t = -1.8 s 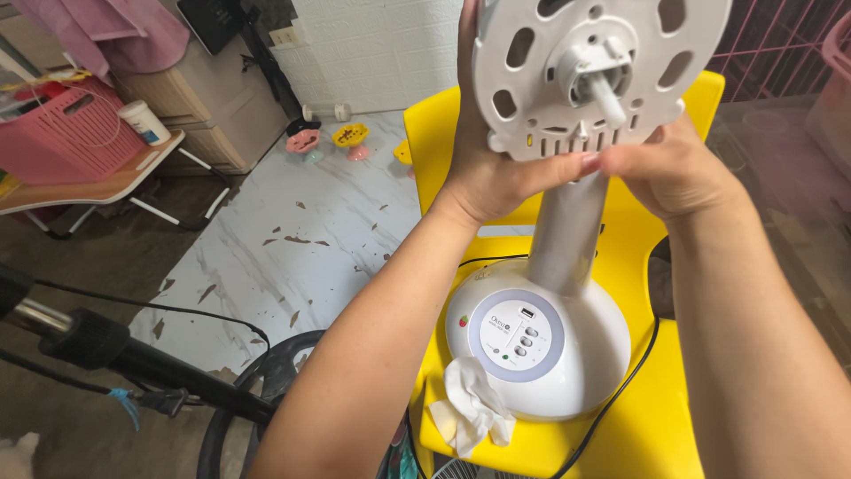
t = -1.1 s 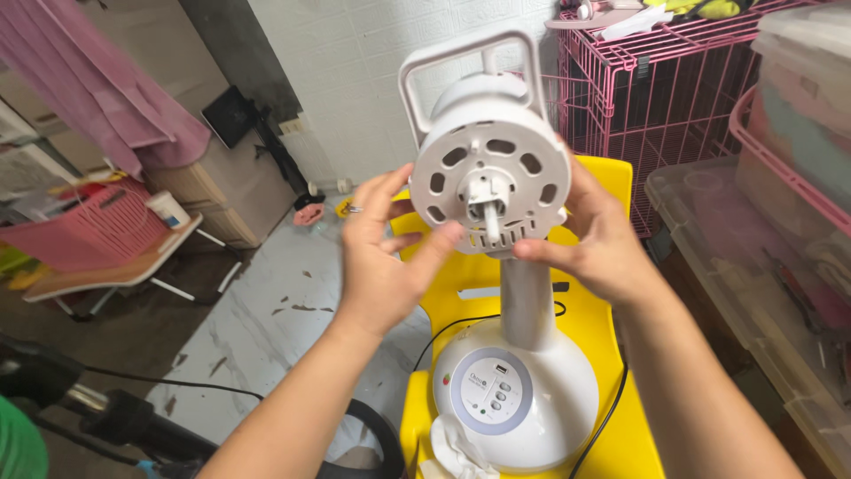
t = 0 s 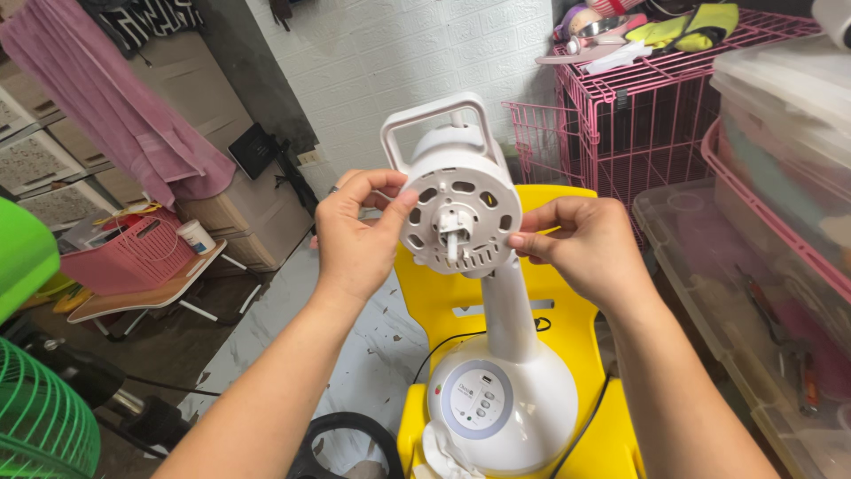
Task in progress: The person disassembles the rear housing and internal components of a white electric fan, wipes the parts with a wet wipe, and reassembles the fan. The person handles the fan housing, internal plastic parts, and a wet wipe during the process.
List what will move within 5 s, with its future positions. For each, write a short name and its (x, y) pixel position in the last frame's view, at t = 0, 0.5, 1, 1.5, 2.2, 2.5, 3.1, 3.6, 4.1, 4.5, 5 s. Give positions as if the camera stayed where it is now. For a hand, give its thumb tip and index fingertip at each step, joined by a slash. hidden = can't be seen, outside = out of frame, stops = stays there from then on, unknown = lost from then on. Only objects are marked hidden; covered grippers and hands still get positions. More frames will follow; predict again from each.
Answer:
white electric fan: (495, 279) (499, 274) (476, 278) (485, 277) (498, 269) (447, 271) (450, 277) (461, 274) (386, 283) (417, 285) (443, 294)
left hand: (413, 194)/(406, 181) (411, 189)/(407, 173) (410, 199)/(401, 172) (515, 299)/(482, 239) (524, 265)/(507, 248) (530, 267)/(509, 253) (529, 268)/(507, 254) (537, 269)/(520, 269) (401, 239)/(406, 200) (439, 129)/(466, 107) (429, 140)/(463, 117)
right hand: (515, 239)/(522, 230) (518, 238)/(523, 229) (518, 240)/(523, 232) (494, 291)/(494, 214) (455, 288)/(490, 204) (412, 270)/(433, 153) (412, 248)/(445, 173) (401, 274)/(493, 191) (380, 291)/(479, 177) (441, 178)/(482, 159) (520, 186)/(516, 187)

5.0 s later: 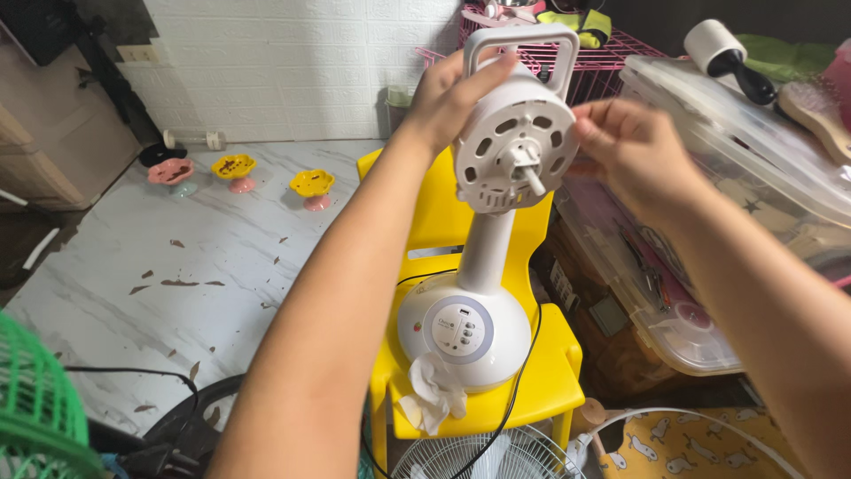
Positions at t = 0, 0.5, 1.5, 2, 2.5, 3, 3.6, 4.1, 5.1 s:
white electric fan: (495, 220) (505, 214) (522, 211) (511, 216) (506, 218) (502, 223) (482, 225) (485, 203) (495, 196)
crumpled white wet wipe: (433, 392) (433, 392) (433, 392) (433, 392) (433, 392) (433, 392) (462, 297) (488, 212) (463, 221)
left hand: (504, 67)/(512, 56) (485, 198)/(444, 85) (472, 191)/(458, 186) (461, 190)/(453, 176) (476, 206)/(467, 203) (503, 230)/(487, 195) (388, 272)/(371, 255) (528, 87)/(511, 86) (529, 74)/(506, 57)
right hand: (580, 127)/(567, 129) (536, 176)/(528, 154) (545, 180)/(541, 163) (548, 176)/(542, 167) (521, 194)/(533, 173) (517, 238)/(524, 186) (429, 418)/(427, 415) (495, 247)/(490, 236) (499, 220)/(474, 201)

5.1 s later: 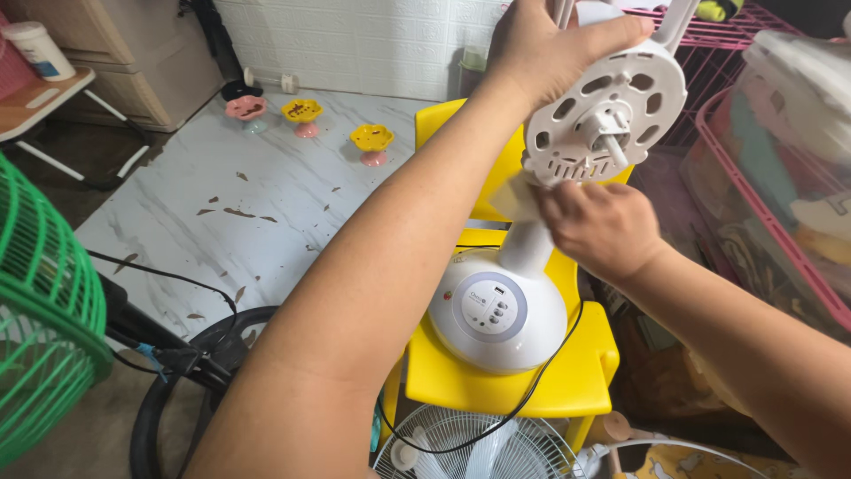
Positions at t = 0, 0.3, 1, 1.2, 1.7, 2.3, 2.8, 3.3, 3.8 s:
white electric fan: (558, 180) (560, 176) (560, 183) (550, 190) (554, 195) (555, 194) (555, 191) (554, 194) (547, 207)
crumpled white wet wipe: (519, 200) (529, 210) (526, 212) (562, 188) (574, 180) (625, 81) (697, 84) (662, 149) (675, 158)
left hand: (638, 30)/(610, 9) (644, 36)/(607, 9) (644, 37)/(619, 22) (642, 41)/(616, 23) (643, 36)/(622, 25) (643, 28)/(618, 14) (602, 115)/(515, 31) (593, 117)/(523, 50) (547, 140)/(508, 150)
right hand: (560, 205)/(536, 179) (560, 224)/(554, 202) (542, 217)/(554, 219) (577, 203)/(598, 213) (604, 176)/(612, 181) (649, 92)/(656, 85) (693, 95)/(668, 93) (696, 89)/(659, 92) (682, 155)/(676, 140)

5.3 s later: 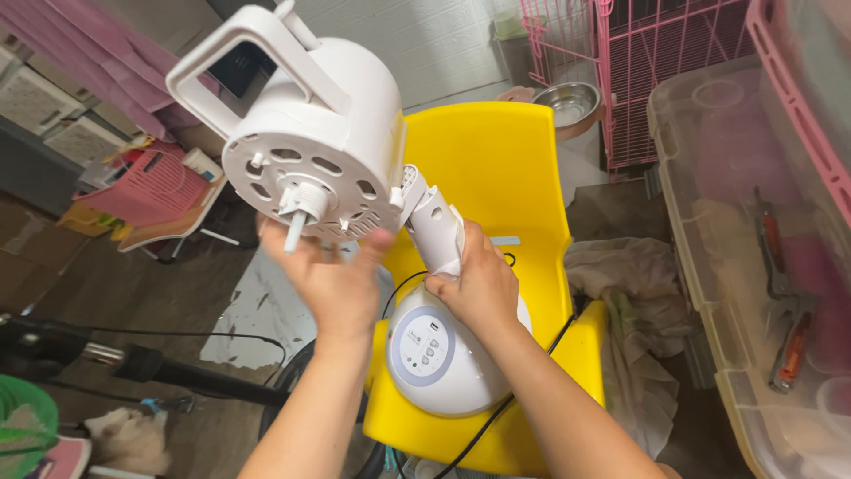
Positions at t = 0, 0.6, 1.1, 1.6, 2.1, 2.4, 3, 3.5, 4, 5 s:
white electric fan: (412, 206) (418, 207) (417, 204) (427, 203) (428, 236) (427, 238) (442, 225) (467, 212) (439, 231) (404, 238)
crumpled white wet wipe: (456, 246) (457, 247) (459, 246) (463, 242) (438, 310) (424, 348) (397, 418) stops
left hand: (392, 232)/(288, 198) (404, 191)/(237, 179) (368, 230)/(343, 195) (386, 206)/(371, 164) (434, 230)/(430, 190) (428, 264)/(402, 208) (487, 245)/(434, 215) (502, 265)/(502, 230) (433, 278)/(416, 207) (331, 202)/(334, 187)
right hand: (431, 281)/(460, 225) (433, 283)/(462, 231) (435, 283)/(464, 232) (434, 281)/(471, 239) (366, 368)/(378, 344) (370, 420)/(366, 391) (510, 303)/(519, 279) (543, 327)/(561, 277) (429, 286)/(435, 222) (384, 302)/(394, 257)

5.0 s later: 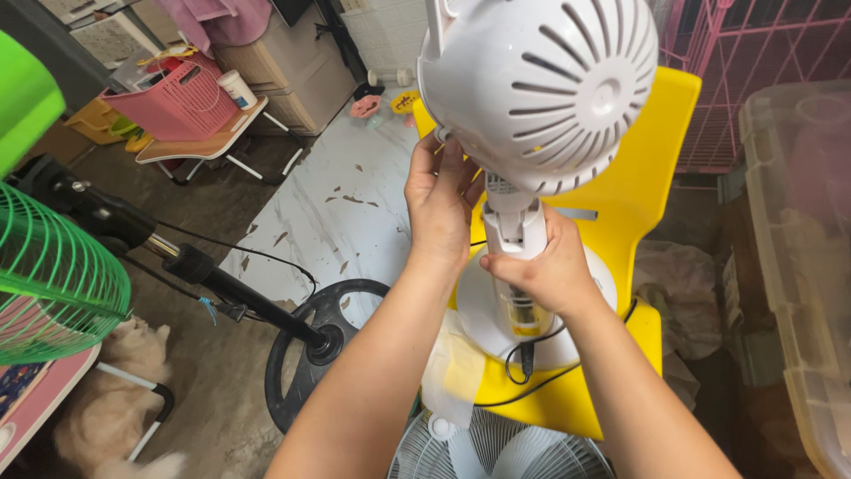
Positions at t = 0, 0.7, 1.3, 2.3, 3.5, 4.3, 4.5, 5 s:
white electric fan: (519, 200) (508, 219) (500, 206) (487, 207) (496, 203) (515, 206) (519, 206) (490, 197)
left hand: (453, 146)/(454, 133) (494, 187)/(459, 78) (495, 156)/(459, 79) (446, 132)/(455, 52) (462, 131)/(451, 51) (476, 140)/(456, 63) (491, 141)/(444, 64) (472, 118)/(440, 53)
right hand: (484, 260)/(499, 217) (457, 247)/(498, 217) (448, 240)/(490, 218) (457, 243)/(487, 211) (457, 242)/(487, 209) (466, 242)/(509, 202) (463, 241)/(502, 211) (458, 236)/(489, 203)

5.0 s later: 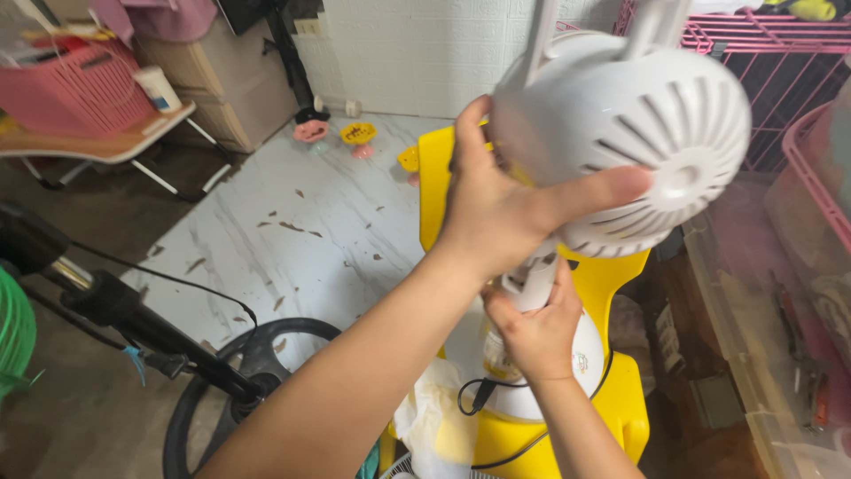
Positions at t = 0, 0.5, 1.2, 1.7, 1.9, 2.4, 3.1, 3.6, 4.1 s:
white electric fan: (552, 253) (538, 246) (534, 250) (543, 247) (542, 247) (541, 250) (533, 258) (542, 244) (552, 238)
left hand: (644, 183)/(515, 102) (630, 132)/(509, 86) (607, 171)/(499, 92) (565, 196)/(489, 91) (574, 220)/(465, 84) (615, 241)/(480, 69) (580, 246)/(461, 105) (565, 315)/(563, 283) (613, 279)/(554, 268)
right hand: (487, 286)/(519, 254) (491, 284)/(517, 256) (490, 282)/(515, 257) (487, 288)/(516, 257) (495, 304)/(538, 239) (580, 197)/(669, 56) (604, 55)/outside (570, 192)/(712, 37) (709, 242)/(828, 152)

